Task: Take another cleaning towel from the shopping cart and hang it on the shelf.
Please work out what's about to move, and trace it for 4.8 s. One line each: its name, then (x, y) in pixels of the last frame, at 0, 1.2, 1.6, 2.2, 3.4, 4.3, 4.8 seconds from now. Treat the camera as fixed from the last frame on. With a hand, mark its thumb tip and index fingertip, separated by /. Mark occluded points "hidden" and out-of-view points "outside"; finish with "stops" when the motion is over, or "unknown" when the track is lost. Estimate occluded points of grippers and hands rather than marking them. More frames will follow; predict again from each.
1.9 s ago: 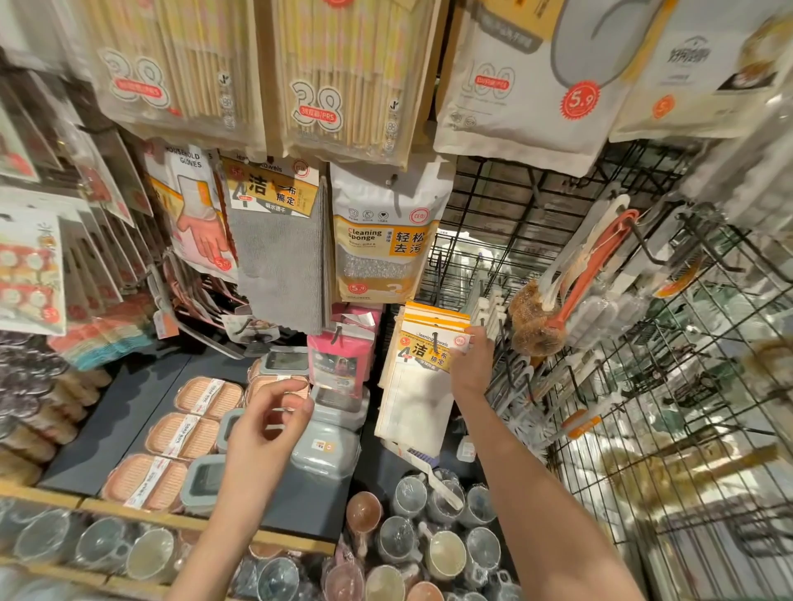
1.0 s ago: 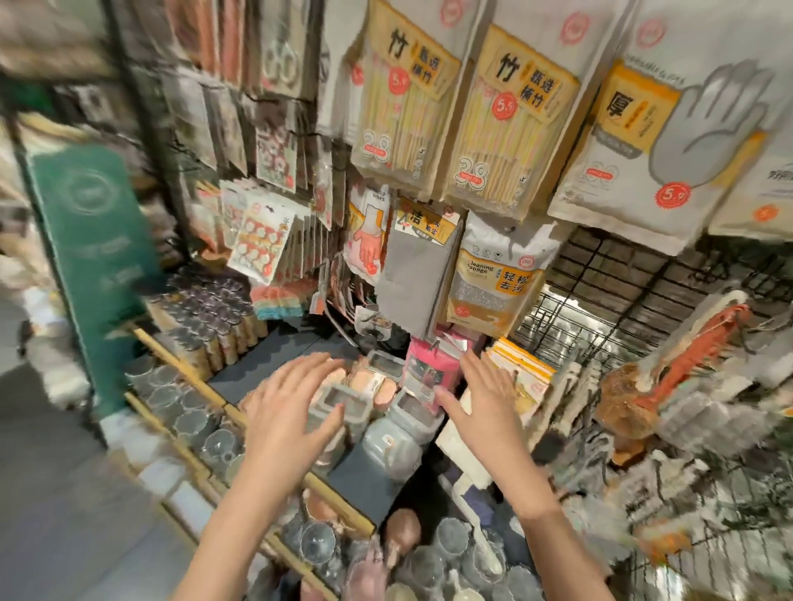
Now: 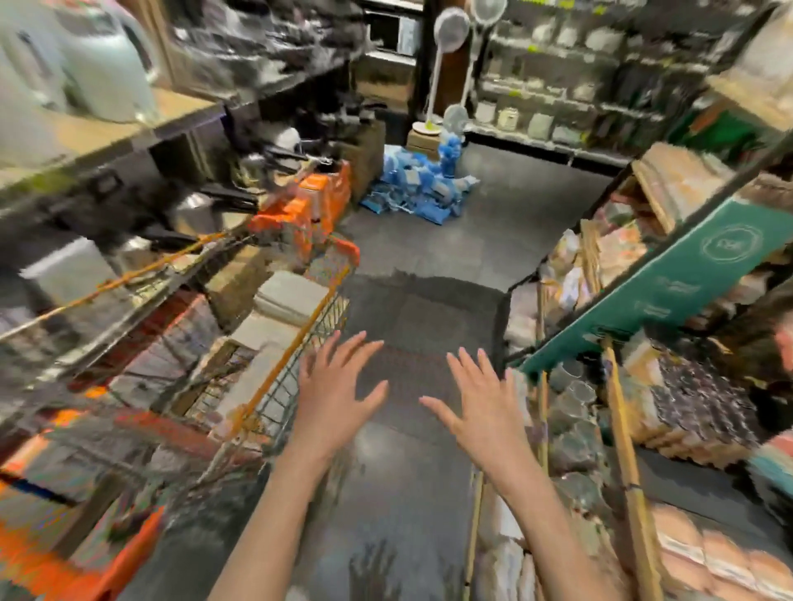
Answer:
white cleaning towel pack with loose thread: (263, 335) (263, 335) (263, 335) (263, 335) (265, 330) (287, 288) (289, 290)
left hand: (387, 377)/(380, 334) (252, 291)/(233, 281) (251, 317)/(226, 312) (258, 333)/(231, 332) (262, 331)/(238, 323) (292, 289)/(268, 279) (302, 294)/(269, 288)
right hand: (421, 395)/(447, 345) (276, 281)/(274, 264) (259, 294)/(251, 276) (258, 299)/(250, 283) (257, 296)/(252, 282) (306, 296)/(289, 281) (309, 303)/(289, 283)

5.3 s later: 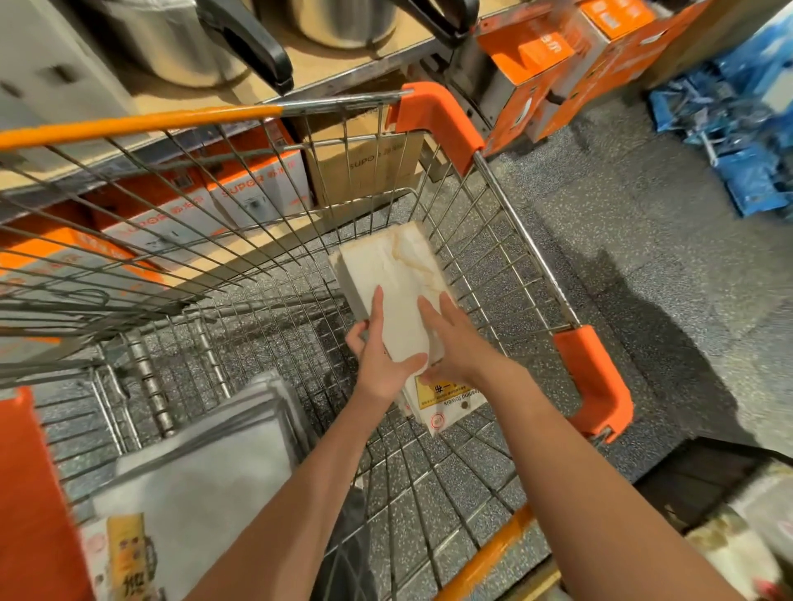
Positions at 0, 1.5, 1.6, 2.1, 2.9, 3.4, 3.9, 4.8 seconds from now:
white cleaning towel pack with loose thread: (404, 320) (362, 281) (364, 271) hidden hidden hidden hidden hidden
left hand: (427, 359)/(379, 291) (372, 329)/(282, 245) (369, 321)/(263, 224) unknown
right hand: (424, 381)/(422, 292) (433, 357)/(467, 286) (452, 357)/(497, 279) unknown

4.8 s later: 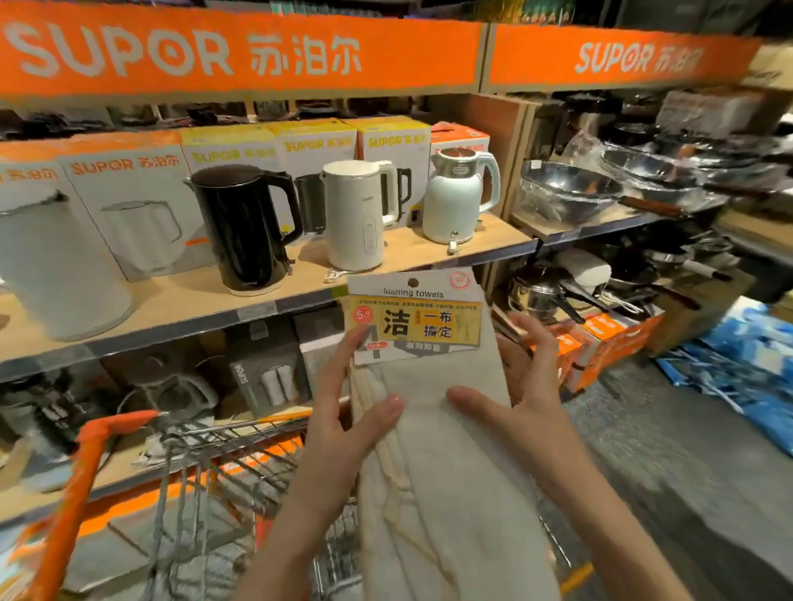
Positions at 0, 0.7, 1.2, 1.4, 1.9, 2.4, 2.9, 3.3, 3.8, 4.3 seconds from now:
white cleaning towel pack with loose thread: (440, 440) outside hidden hidden hidden hidden hidden hidden hidden hidden
left hand: (406, 406)/(368, 323) outside unknown
right hand: (442, 403)/(497, 310) outside unknown

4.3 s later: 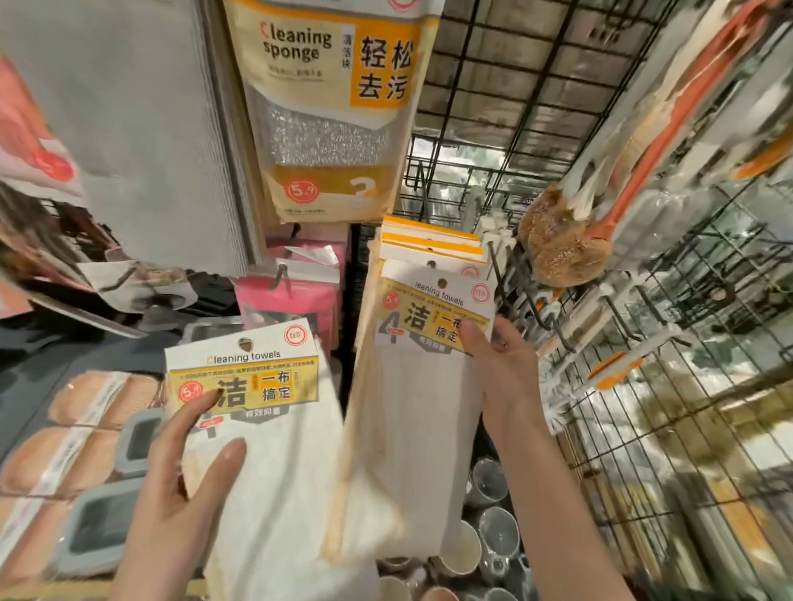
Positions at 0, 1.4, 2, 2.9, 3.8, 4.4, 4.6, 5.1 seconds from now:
white cleaning towel pack with loose thread: (411, 409) (410, 348) (416, 317) (416, 317) (416, 317) hidden hidden hidden
white cleaning towel pack: (275, 471) (307, 494) (353, 500) (357, 512) (406, 414) (417, 396) (419, 370) (420, 327)
white cleaning towel pack: hidden hidden hidden (275, 502) (303, 466) (291, 465) (298, 460) (338, 472)
left hand: (242, 443)/(224, 396) (273, 440)/(240, 391) (330, 441)/(245, 375) (291, 435)/(288, 386) (289, 413)/(254, 351) (270, 414)/(235, 346) (278, 412)/(246, 341) (299, 399)/(258, 314)
right hand: (458, 324)/(459, 312) (434, 340)/(449, 324) (359, 406)/(394, 356) (395, 400)/(428, 363) (452, 330)/(486, 304) (453, 315)/(478, 296) (450, 308)/(474, 290) (445, 319)/(473, 289)

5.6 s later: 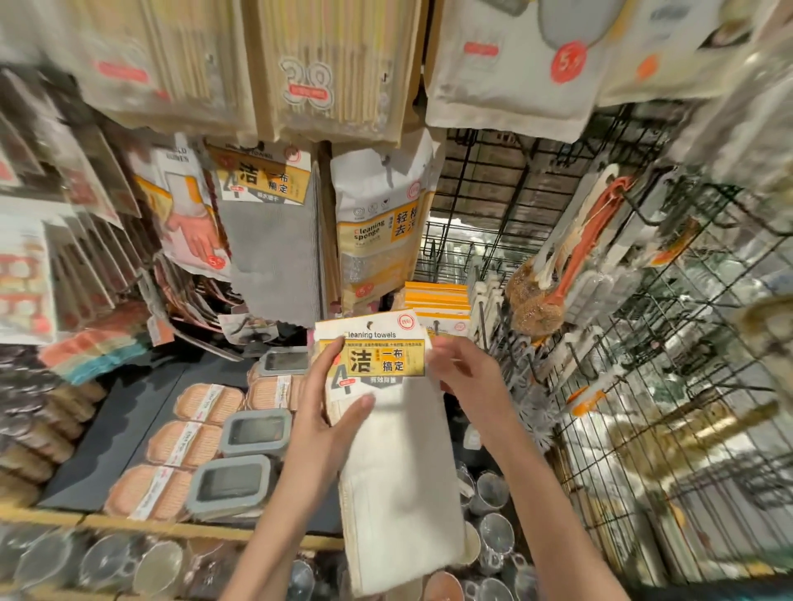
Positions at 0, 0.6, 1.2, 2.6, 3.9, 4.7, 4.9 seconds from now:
white cleaning towel pack: (390, 449) (382, 468) (387, 447) (426, 386) (435, 329) (435, 329) hidden
white cleaning towel pack: hidden (324, 386) (334, 443) (332, 453) (385, 459) (409, 414) (411, 409)
left hand: (370, 397)/(343, 340) (363, 408)/(321, 341) (323, 384)/(308, 335) (303, 384)/(292, 338) (371, 405)/(350, 354) (362, 416)/(369, 388) (355, 413)/(362, 387)
right hand: (425, 355)/(424, 348) (396, 375)/(429, 347) (421, 376)/(445, 357) (449, 350)/(464, 342) (421, 366)/(418, 343) (454, 352)/(452, 337) (454, 346)/(452, 332)

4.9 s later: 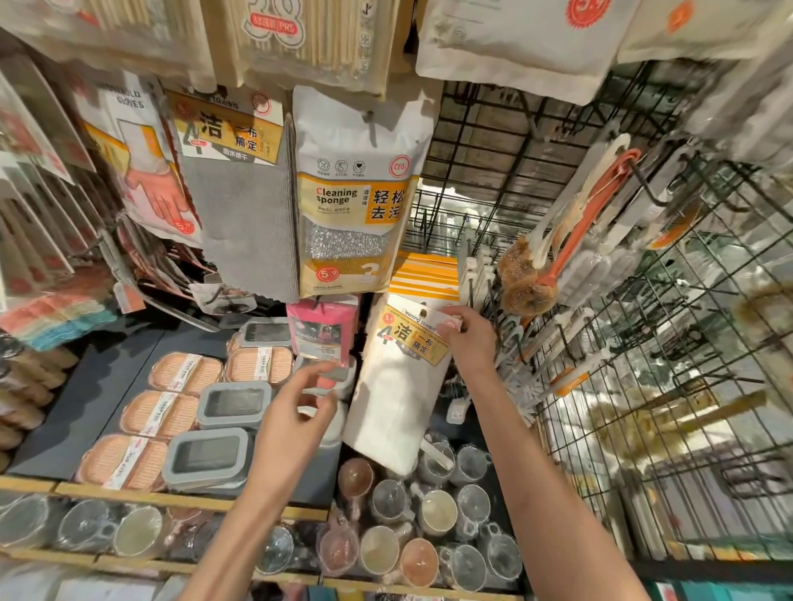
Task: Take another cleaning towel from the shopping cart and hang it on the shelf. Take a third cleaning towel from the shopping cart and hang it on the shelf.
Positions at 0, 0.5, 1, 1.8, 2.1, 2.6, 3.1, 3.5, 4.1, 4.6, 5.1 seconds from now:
white cleaning towel pack: (396, 382) (403, 364) (412, 349) (414, 325) (414, 325) (414, 325) hidden hidden hidden hidden hidden
left hand: (332, 393)/(339, 367) (325, 398)/(334, 376) (294, 392)/(303, 361) (234, 485)/(214, 428) outside unknown
right hand: (440, 324)/(439, 310) (445, 308)/(449, 298) (439, 309)/(438, 291) (332, 436)/(350, 367) outside/(262, 500) outside unknown

